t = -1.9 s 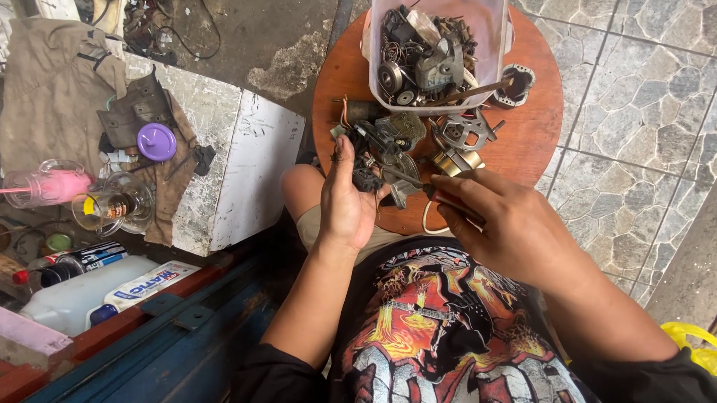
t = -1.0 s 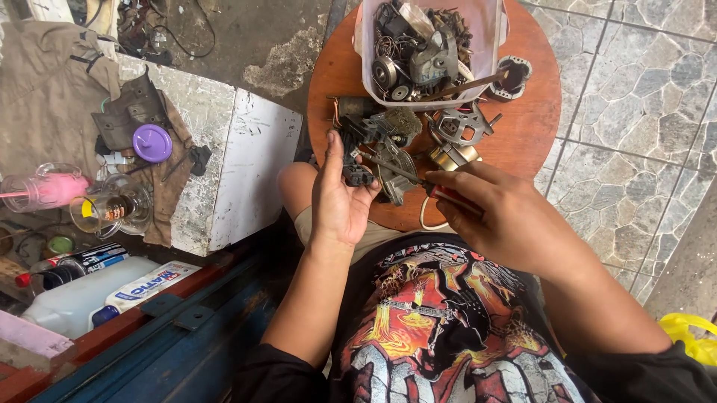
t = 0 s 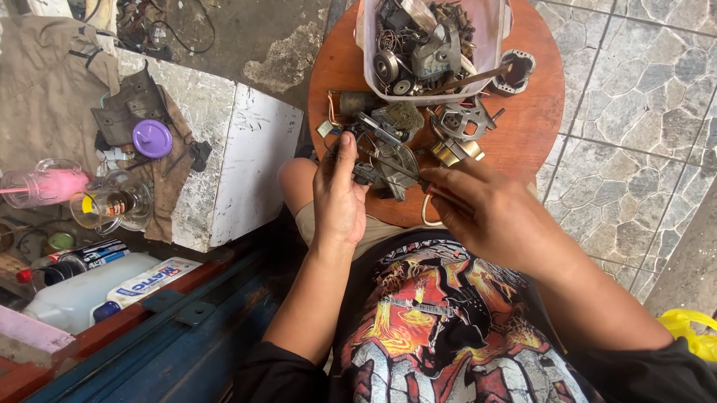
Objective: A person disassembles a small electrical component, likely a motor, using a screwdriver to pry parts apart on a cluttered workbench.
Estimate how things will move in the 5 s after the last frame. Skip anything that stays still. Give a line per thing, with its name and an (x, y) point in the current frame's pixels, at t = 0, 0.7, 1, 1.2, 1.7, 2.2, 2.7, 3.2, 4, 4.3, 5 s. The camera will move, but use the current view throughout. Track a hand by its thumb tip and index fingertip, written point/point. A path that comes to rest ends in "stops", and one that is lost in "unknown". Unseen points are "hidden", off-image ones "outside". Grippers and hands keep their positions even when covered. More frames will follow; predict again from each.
red-handled screwdriver: (428, 185) (494, 148) (456, 174) (456, 175) (457, 160) (461, 172) (470, 187) (463, 180) (452, 177) (461, 171) (471, 164)
small black motor part with wires: (356, 162) (380, 166) (403, 184) (405, 185) (406, 175) (403, 180) (410, 199) (402, 196) (398, 187) stops
left hand: (347, 139)/(359, 134) (394, 174)/(378, 142) (414, 199)/(401, 164) (412, 203)/(399, 169) (400, 191)/(393, 165) (405, 196)/(401, 168) (401, 205)/(407, 181) (386, 183)/(404, 165) (415, 204)/(407, 167) (421, 194)/(409, 168) (423, 208)/(412, 170)
right hand: (434, 203)/(423, 172) (481, 176)/(497, 148) (417, 201)/(421, 163) (423, 200)/(427, 168) (437, 179)/(435, 159) (427, 183)/(434, 164) (433, 211)/(443, 195) (435, 230)/(423, 185) (416, 218)/(417, 186) (419, 195)/(426, 171) (428, 184)/(439, 166)

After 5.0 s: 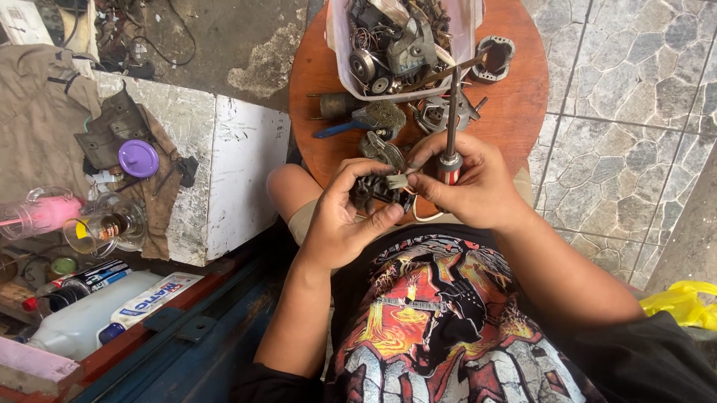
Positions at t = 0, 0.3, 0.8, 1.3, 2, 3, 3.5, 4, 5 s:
red-handled screwdriver: (449, 159) (450, 164) (449, 172) (436, 171) (426, 173) (435, 168) (440, 165) (446, 163) (472, 167)
small black motor part with wires: (379, 189) (377, 189) (368, 185) (367, 189) (376, 193) (358, 198) (358, 195) (358, 205) (340, 190)
left hand: (402, 208)/(389, 170) (393, 195)/(383, 160) (388, 190)/(369, 165) (379, 197)/(367, 177) (377, 198)/(384, 174) (394, 211)/(358, 186) (392, 208)/(360, 186) (394, 206)/(362, 194) (382, 203)/(340, 180)
right hand: (408, 182)/(417, 164) (415, 192)/(414, 167) (408, 187)/(408, 179) (399, 186)/(402, 177) (409, 173)/(412, 164) (406, 185)/(408, 179) (415, 185)/(419, 179) (409, 181)/(418, 175) (413, 184)/(418, 157)

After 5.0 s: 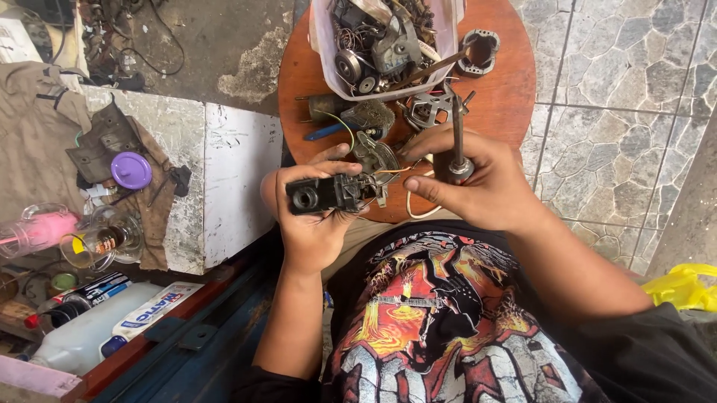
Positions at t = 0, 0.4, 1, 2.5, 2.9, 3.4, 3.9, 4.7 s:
red-handled screwdriver: (459, 163) (454, 158) (488, 150) (437, 153) (418, 167) (413, 172) (402, 172) (417, 159)
small black motor part with wires: (329, 194) (338, 199) (338, 204) (371, 166) (332, 146) (322, 152) (335, 153) (317, 146)
left hand: (371, 205)/(329, 184) (372, 198)/(330, 191) (378, 207)/(336, 192) (362, 178)/(359, 171) (327, 159)/(326, 150) (295, 155)/(313, 153) (327, 154)/(334, 151) (302, 157)/(313, 148)
right hand: (402, 184)/(405, 157) (390, 179)/(416, 154) (428, 154)/(437, 136) (391, 174)/(398, 130) (429, 175)/(405, 140) (427, 198)/(423, 167) (416, 195)/(408, 167) (434, 189)/(427, 143)

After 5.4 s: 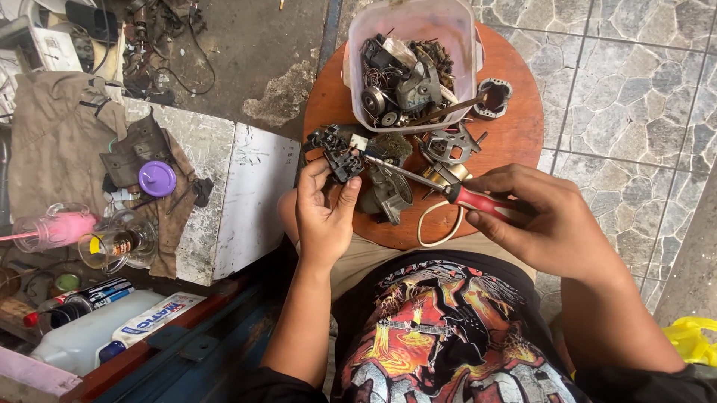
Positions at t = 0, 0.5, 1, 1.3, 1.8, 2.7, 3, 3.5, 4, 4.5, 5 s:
red-handled screwdriver: (453, 193) (451, 200) (444, 201) (454, 203) (446, 211) (461, 147) (427, 187) (428, 159) (427, 163) (423, 168) (433, 168)
small black motor part with wires: (338, 153) (350, 157) (350, 170) (344, 158) (360, 167) (352, 178) (337, 179) (386, 204) (397, 204) (390, 203) (399, 202)
left hand: (355, 182)/(336, 165) (362, 191)/(344, 169) (359, 197)/(342, 173) (349, 189)/(333, 169) (342, 194)/(355, 173) (318, 182)/(355, 173) (308, 177)/(337, 174) (358, 181)/(389, 196) (402, 223)/(388, 184) (371, 196)/(384, 176) (397, 213)/(386, 194)
right hand: (471, 217)/(470, 192) (469, 224)/(461, 200) (465, 226)/(454, 196) (471, 230)/(462, 200) (466, 232)/(456, 212) (465, 178)/(468, 142) (439, 211)/(440, 177) (406, 221)/(417, 171) (406, 216)/(425, 175) (404, 226)/(417, 176) (418, 212)/(429, 176)

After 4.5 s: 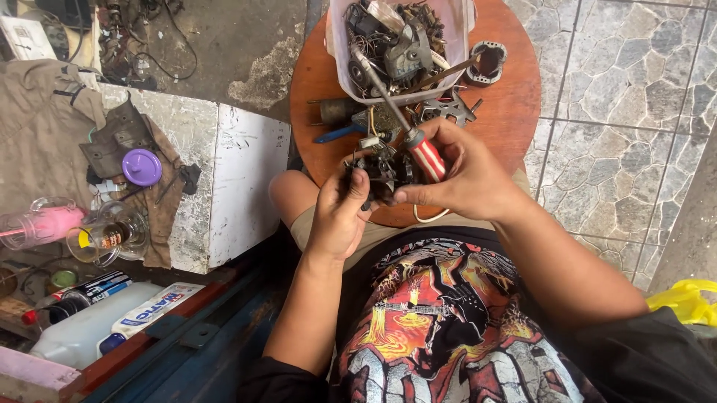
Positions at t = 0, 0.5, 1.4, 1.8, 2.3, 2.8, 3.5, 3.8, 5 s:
red-handled screwdriver: (413, 137) (424, 136) (433, 167) (436, 176) (446, 176) (436, 167) (407, 152) (453, 115) (435, 188)
small black motor part with wires: (381, 176) (390, 174) (390, 200) (389, 205) (402, 213) (397, 201) (402, 190) (381, 169) (378, 170)
left hand: (360, 169)/(373, 148) (387, 185)/(376, 166) (384, 208)/(376, 193) (375, 209)/(369, 178) (393, 224)/(393, 183) (393, 200)/(392, 177) (385, 202)/(390, 174) (349, 170)/(374, 163) (375, 192)/(359, 156)
right hand: (396, 199)/(407, 145) (410, 184)/(420, 145) (416, 210)/(425, 182) (426, 213)/(426, 190) (431, 214)/(431, 187) (419, 206)/(423, 173) (409, 190)/(406, 156) (445, 146)/(452, 96) (409, 191)/(390, 175)

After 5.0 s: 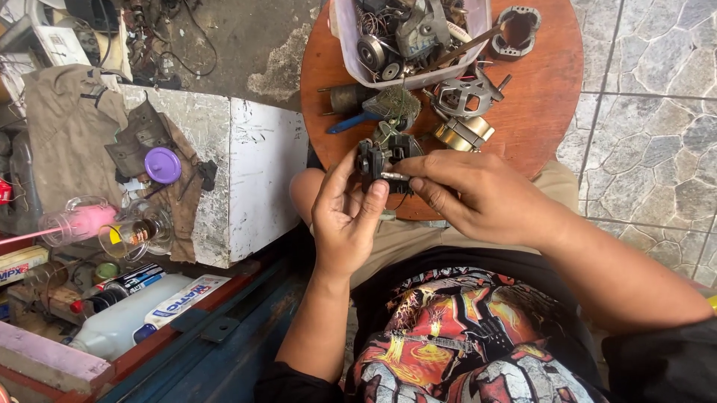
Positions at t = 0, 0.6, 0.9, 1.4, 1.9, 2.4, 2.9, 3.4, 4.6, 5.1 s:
red-handled screwdriver: (448, 182) (461, 190) (467, 192) (468, 193) (453, 194) (444, 190) (476, 172) (459, 146) (437, 149) (457, 149)
small black motor part with wires: (384, 163) (391, 168) (393, 163) (391, 160) (385, 160) (395, 180) (407, 163) (376, 155) (376, 182) (389, 155)
left hand: (380, 188)/(363, 148) (389, 194)/(368, 152) (392, 191)/(369, 150) (390, 187)/(361, 148) (382, 181)/(357, 142) (393, 194)/(379, 158) (409, 198)/(362, 138) (363, 159)/(363, 147) (333, 159)/(359, 144) (374, 172)/(363, 145)
right hand: (418, 187)/(397, 168) (415, 198)/(399, 179) (415, 197)/(397, 175) (411, 196)/(392, 172) (416, 161)/(403, 153) (398, 205)/(386, 145) (432, 161)/(431, 126) (481, 117)/(480, 77) (395, 189)/(396, 126) (416, 162)/(416, 136)

